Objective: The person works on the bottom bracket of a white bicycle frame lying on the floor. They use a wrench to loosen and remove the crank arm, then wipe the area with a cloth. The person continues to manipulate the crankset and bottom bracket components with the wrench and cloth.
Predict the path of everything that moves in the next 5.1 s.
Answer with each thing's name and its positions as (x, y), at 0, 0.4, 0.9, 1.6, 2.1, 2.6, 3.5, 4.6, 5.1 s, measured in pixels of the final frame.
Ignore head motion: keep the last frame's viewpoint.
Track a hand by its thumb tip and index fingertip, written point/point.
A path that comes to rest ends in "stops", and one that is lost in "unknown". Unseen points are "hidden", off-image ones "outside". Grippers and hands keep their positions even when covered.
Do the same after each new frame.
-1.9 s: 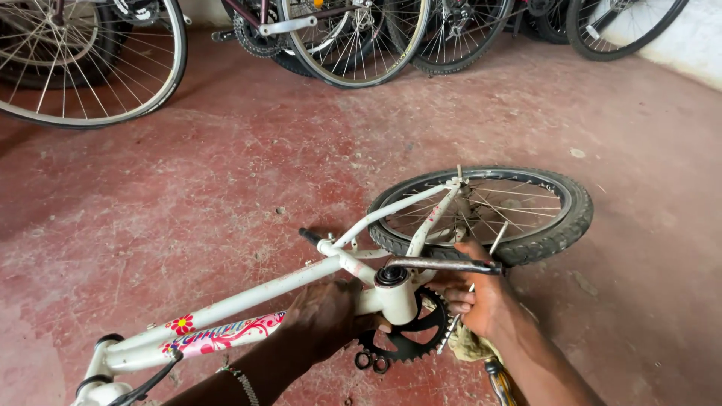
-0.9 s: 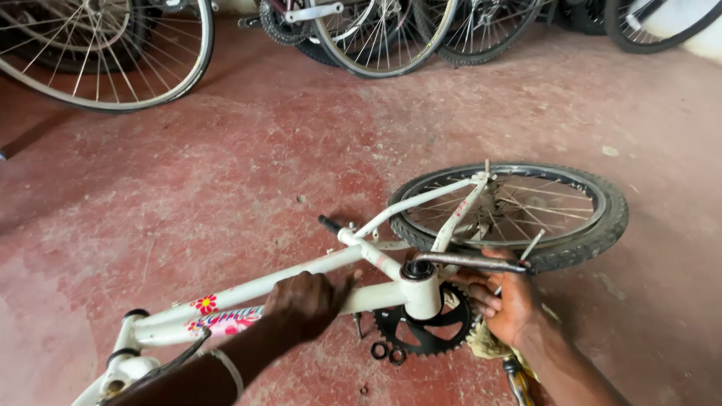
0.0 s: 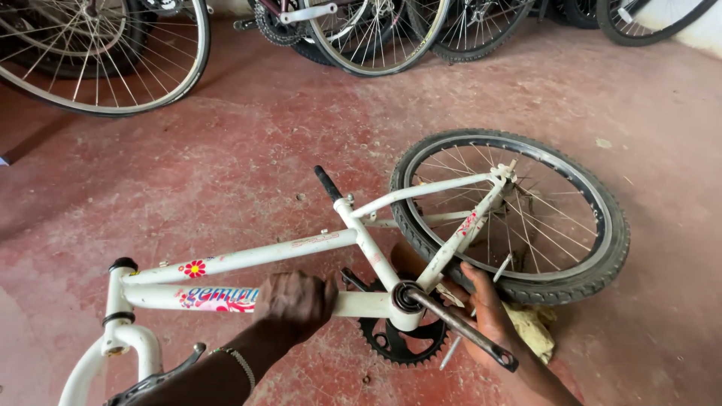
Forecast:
thin metal rod tool: (474, 315) (524, 392) (435, 344) (450, 283) (427, 253) (437, 251) (449, 261) (433, 235) (471, 312)
left hand: (327, 278)/(322, 279) (325, 276)/(316, 267) (352, 301)/(329, 294) (370, 330)/(344, 303) (369, 324)/(343, 299) (371, 326)/(343, 300) (376, 326)/(343, 298) (374, 324)/(344, 299) (369, 322)/(341, 298)
right hand: (470, 270)/(451, 266) (471, 283)/(467, 316) (418, 305)/(434, 324) (437, 276)/(432, 288) (435, 255)/(429, 267) (420, 252)/(421, 261) (433, 262)/(418, 272) (403, 262)/(418, 281) (420, 271)/(426, 285)

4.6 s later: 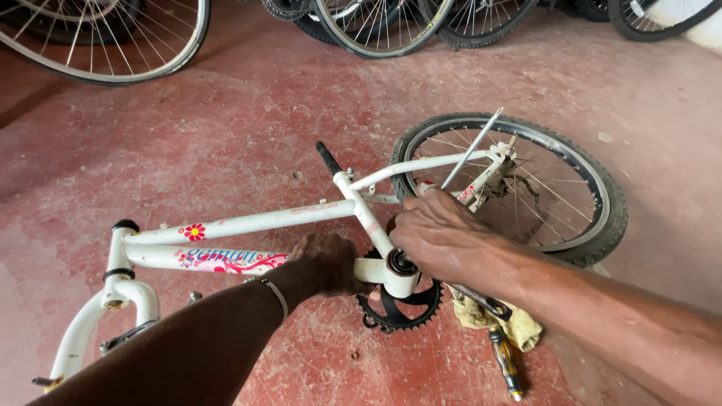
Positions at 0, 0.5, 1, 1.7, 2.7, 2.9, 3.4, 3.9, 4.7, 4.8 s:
white bicycle frame with rear wheel and crankset: (378, 237) (374, 234) (378, 231) (373, 224) (372, 195) (375, 183) (386, 131) (395, 185) (381, 197) (383, 196)
thin metal rod tool: (449, 180) (479, 248) (514, 327) (265, 375) stops
left hand: (375, 296)/(346, 272) (371, 293)/(343, 271) (371, 293)/(342, 269) (355, 218)/(347, 230) (312, 185)/(331, 199) (321, 163)/(333, 177) (373, 19)/(367, 63) (489, 112)/(468, 120) (421, 58)/(398, 84) (444, 98)/(420, 111)
right hand: (407, 234)/(421, 252) (424, 242)/(429, 257) (469, 277)/(466, 304) (451, 211)/(466, 232) (423, 222)/(413, 209) (417, 214)/(396, 177) (350, 190)/(367, 168) (338, 159)/(334, 124) (382, 166)/(382, 160) (386, 169)/(380, 163)

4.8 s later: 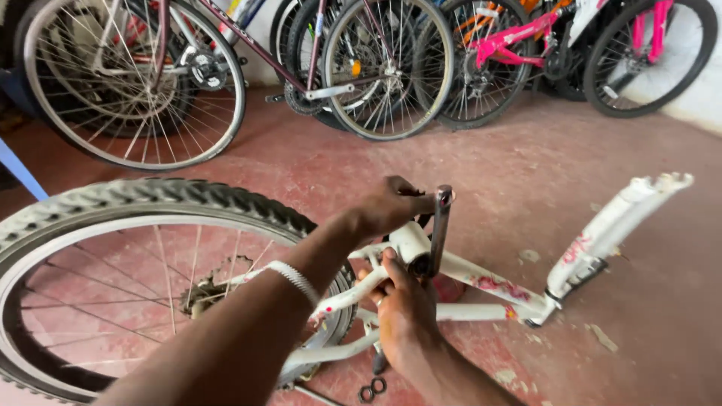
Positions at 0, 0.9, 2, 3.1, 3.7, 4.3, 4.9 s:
white bicycle frame with rear wheel and crankset: (389, 282) (397, 307) (394, 310) (390, 309) (389, 315) (392, 305) (389, 312)
left hand: (433, 213)/(417, 217) (417, 220)/(404, 223) (430, 241)/(415, 234) (414, 225)/(407, 221) (421, 230)/(411, 230) (423, 225)/(402, 217) (424, 225)/(403, 220)
right hand: (392, 263)/(388, 254) (407, 292)/(451, 287) (400, 287)/(434, 292) (418, 300)/(418, 294) (431, 295)/(432, 282) (401, 304)/(406, 297) (436, 298)/(431, 286)

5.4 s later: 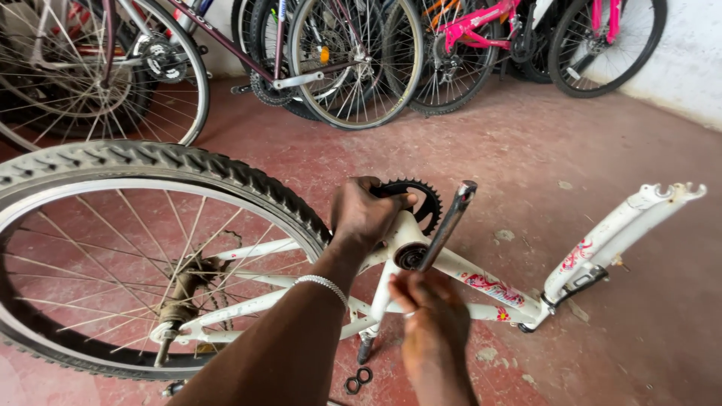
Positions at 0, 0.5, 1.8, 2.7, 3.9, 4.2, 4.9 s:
right hand: (415, 272)/(417, 267) (424, 265)/(425, 253) (428, 269)/(430, 254) (428, 259)/(428, 252) (433, 251)/(433, 239) (416, 270)/(415, 256) (408, 276)/(404, 266)

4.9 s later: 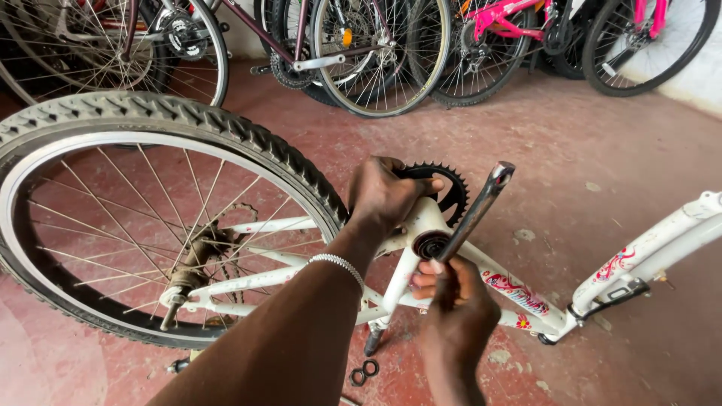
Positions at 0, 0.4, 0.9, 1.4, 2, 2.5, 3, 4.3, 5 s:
left hand: (440, 183)/(406, 177) (443, 183)/(420, 185) (443, 186)/(421, 187) (442, 186)/(421, 188) (442, 180)/(411, 177) (443, 185)/(424, 185) (442, 182)/(416, 180) stops
right hand: (436, 268)/(432, 258) (450, 260)/(446, 251) (428, 261)/(435, 258) (428, 254)/(424, 248) (439, 265)/(438, 256) (425, 258)/(424, 253) (437, 265)/(435, 259) (427, 253)/(418, 251) (449, 264)/(436, 262)

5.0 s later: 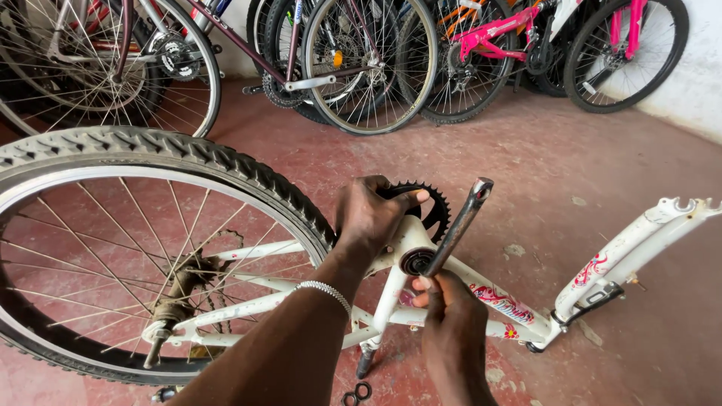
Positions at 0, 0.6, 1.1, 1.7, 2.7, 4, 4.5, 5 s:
left hand: (424, 197)/(399, 204) (424, 195)/(399, 202) (425, 197)/(401, 206) (425, 199)/(397, 201) (427, 203)/(387, 192) (426, 199)/(388, 192) (429, 198)/(403, 210) (427, 195)/(385, 189)
right hand: (431, 283)/(419, 281) (405, 277)/(404, 270) (408, 281)/(408, 274) (444, 267)/(436, 261) (431, 290)/(423, 283) (438, 287)/(429, 274) (411, 281)/(409, 274) (415, 282)/(417, 272)

